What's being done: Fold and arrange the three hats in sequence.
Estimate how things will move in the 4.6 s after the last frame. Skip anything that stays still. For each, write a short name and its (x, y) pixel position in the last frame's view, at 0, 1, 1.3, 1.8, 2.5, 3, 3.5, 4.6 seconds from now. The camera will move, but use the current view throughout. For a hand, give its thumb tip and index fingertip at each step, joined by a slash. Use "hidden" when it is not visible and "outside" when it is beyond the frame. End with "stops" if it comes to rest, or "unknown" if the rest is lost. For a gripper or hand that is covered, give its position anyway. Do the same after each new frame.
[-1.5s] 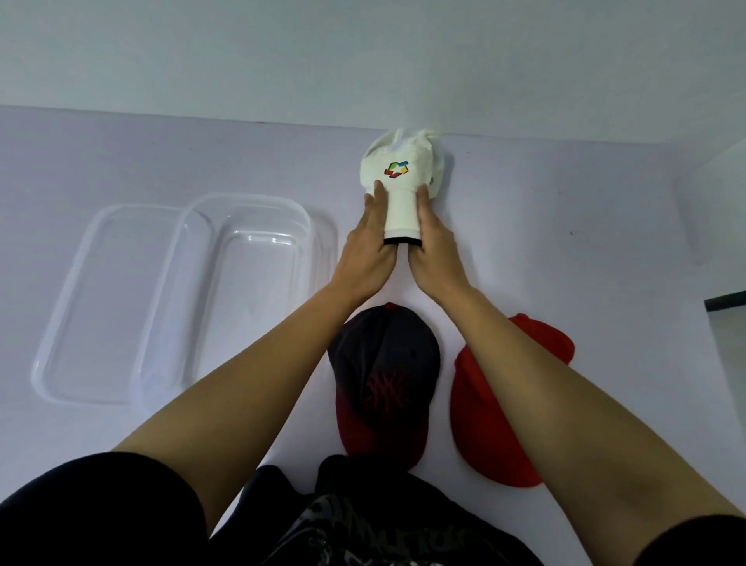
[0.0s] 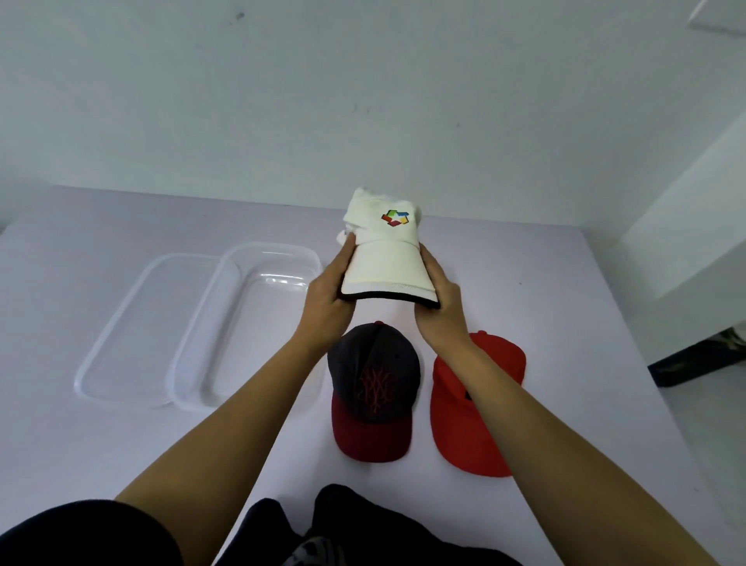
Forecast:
white cap with colorful star logo: (387, 243) (384, 252) (385, 261) (371, 284) (371, 296) (369, 310) (375, 296) (390, 251)
left hand: (348, 280)/(347, 234) (368, 291)/(359, 240) (374, 304)/(361, 248) (325, 224)/(343, 238) (375, 227)/(366, 256) (378, 238)/(366, 268) (377, 227)/(349, 260) (374, 247)/(378, 256)
right hand: (409, 291)/(415, 248) (411, 298)/(412, 244) (405, 308)/(407, 257) (398, 329)/(386, 289) (402, 239)/(387, 231) (390, 241)/(383, 262) (420, 285)/(374, 284) (407, 254)/(397, 255)

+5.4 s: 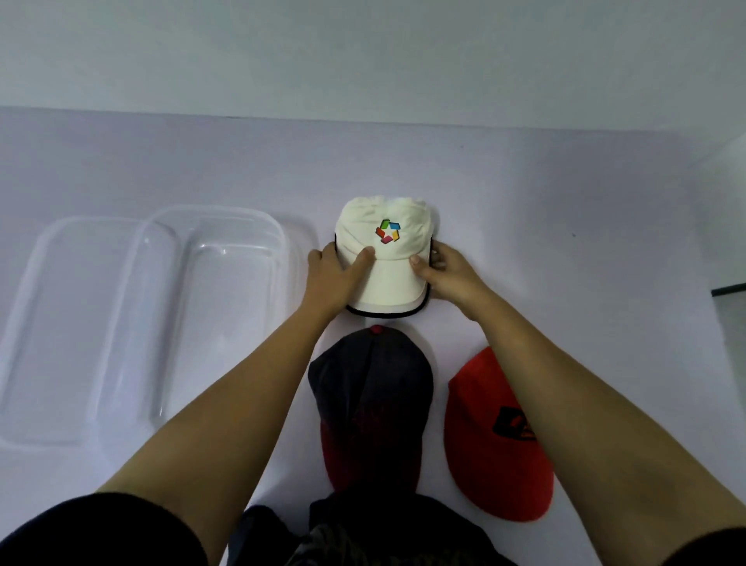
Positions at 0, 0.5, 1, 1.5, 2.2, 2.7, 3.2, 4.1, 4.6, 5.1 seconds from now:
red cap with black patch: (497, 436) (497, 436) (497, 436) (497, 436) (497, 436) (497, 436) (497, 436) (497, 436) (520, 436) (514, 435)
left hand: (372, 249)/(346, 245) (355, 221)/(335, 191) (370, 208)/(367, 220) (360, 204)/(353, 222) (378, 266)/(362, 243) (376, 270)/(359, 244) (347, 204)/(356, 204) (451, 349)/(448, 326) (483, 362)/(486, 369) (473, 378)/(475, 384)
right hand: (409, 258)/(415, 247) (415, 237)/(433, 197) (395, 213)/(406, 223) (412, 211)/(415, 223) (388, 283)/(410, 237) (389, 280)/(412, 235) (418, 210)/(413, 197) (512, 314)/(502, 303) (582, 373)/(569, 382) (574, 387)/(556, 386)

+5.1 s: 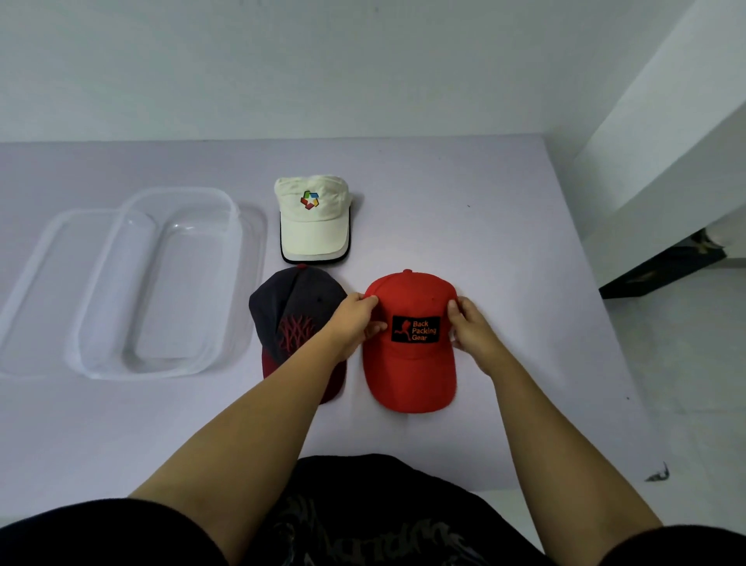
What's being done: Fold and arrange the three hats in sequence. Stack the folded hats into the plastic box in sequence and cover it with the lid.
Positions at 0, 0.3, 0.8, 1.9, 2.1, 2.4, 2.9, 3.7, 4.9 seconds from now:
dark navy cap with maroon brim: (296, 328) (296, 328) (296, 328) (299, 335) (296, 341) (290, 343) (229, 350) (57, 270) (169, 307)
left hand: (375, 297)/(378, 304) (370, 296)/(377, 304) (372, 292)/(376, 305) (279, 302)/(253, 291) (275, 306)/(266, 304) (264, 305)/(256, 304) (187, 264)/(181, 294) (9, 263)/(86, 247) (212, 231)/(204, 195)
right hand: (452, 298)/(443, 303) (456, 300)/(446, 311) (455, 296)/(450, 306) (290, 309)/(335, 274) (285, 315)/(326, 292) (288, 326)/(302, 299) (246, 332)/(232, 307) (162, 315)/(198, 288) (268, 283)/(269, 263)

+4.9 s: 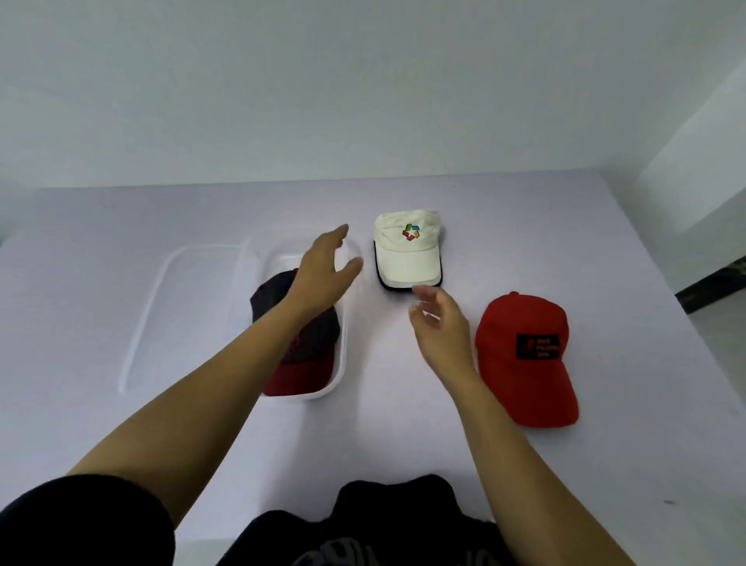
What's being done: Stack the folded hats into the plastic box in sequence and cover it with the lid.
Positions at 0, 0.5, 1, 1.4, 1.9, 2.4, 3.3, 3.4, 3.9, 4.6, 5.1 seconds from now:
dark navy cap with maroon brim: (303, 337) (303, 337) (303, 337) (303, 337) (303, 337) (290, 332) (278, 329) (281, 331) (286, 330) (299, 336) (299, 336)
red cap with black patch: (526, 358) (526, 358) (535, 364) (516, 343) (361, 295) (208, 191) (279, 263) (276, 262) (282, 255) (283, 238) (283, 238)
left hand: (366, 262)/(351, 230) (534, 325)/(500, 316) (537, 343)/(521, 329) (508, 328)/(508, 307) (349, 283)/(354, 258) (207, 185)/(212, 156) (271, 291)/(273, 291) (269, 291)/(269, 289) (270, 270)/(276, 272) (281, 239)/(273, 218) (388, 213)/(378, 198)
right hand: (420, 306)/(417, 288) (547, 333)/(550, 307) (547, 343)/(532, 319) (519, 318)/(515, 293) (392, 266)/(396, 244) (286, 313)/(321, 265) (279, 333)/(300, 276) (283, 328)/(311, 278) (286, 318)/(321, 278) (317, 271)/(345, 242) (418, 264)/(455, 285)

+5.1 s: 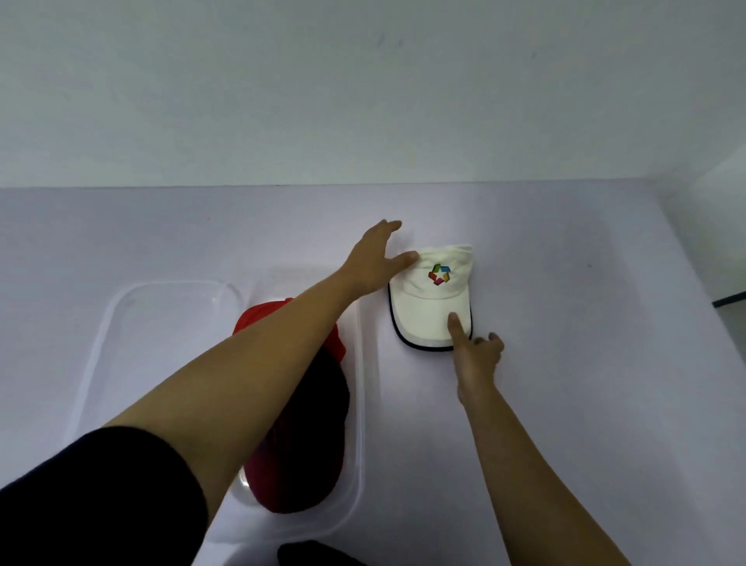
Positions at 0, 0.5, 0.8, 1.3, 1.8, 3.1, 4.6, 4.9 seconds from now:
white cap with colorful star logo: (431, 295) (441, 297) (446, 284) (320, 198) (235, 209) (292, 293) stops
red cap with black patch: (266, 315) (266, 315) (266, 315) (266, 315) (251, 330) (267, 333) stops
left hand: (416, 254)/(399, 226) (415, 261)/(410, 267) (448, 248)/(427, 244) (285, 174)/(263, 151) (206, 193)/(153, 161) (269, 292)/(259, 283) (243, 310)/(247, 295) (256, 385)/(251, 347)
right hand: (449, 316)/(489, 335) (457, 318)/(452, 313) (468, 309)/(455, 294) (315, 332)/(346, 290) (249, 405)/(296, 307) (307, 301)/(315, 275) (305, 314)/(317, 303) (271, 456)/(297, 348)

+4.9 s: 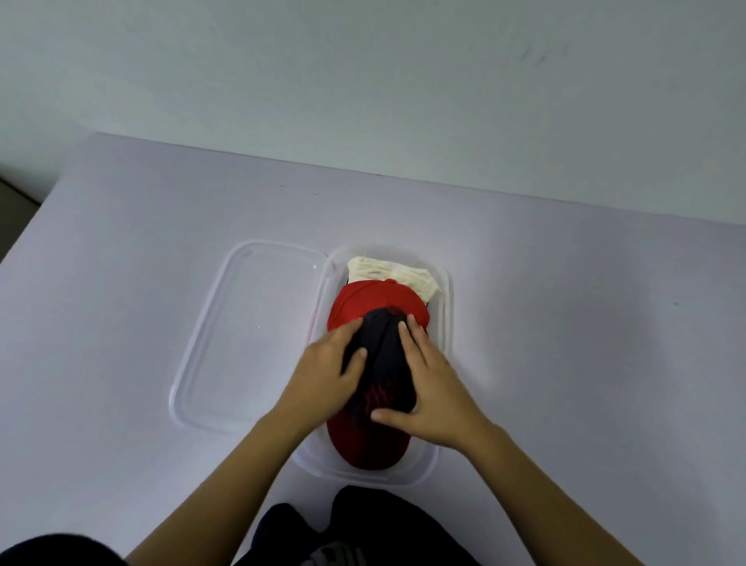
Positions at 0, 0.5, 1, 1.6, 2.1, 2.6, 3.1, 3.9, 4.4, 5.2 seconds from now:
clear plastic lid: (251, 336) (251, 336) (254, 340) (228, 292) (356, 348) (374, 363) stops
left hand: (362, 344)/(360, 311) (246, 343)/(206, 313) (205, 363)/(177, 360) (148, 318)/(131, 270) (290, 338)/(280, 323) (325, 342)/(320, 310) (332, 343)/(328, 309) (332, 346)/(326, 311) (334, 348)/(325, 313) (321, 421)/(292, 387)
right hand: (367, 409)/(402, 319) (357, 408)/(407, 324) (354, 409)/(405, 334) (342, 378)/(390, 320) (418, 352)/(448, 322) (425, 353)/(454, 337) (429, 353)/(459, 326) (422, 359)/(452, 328) (407, 285)/(436, 252) (404, 429)/(450, 405)

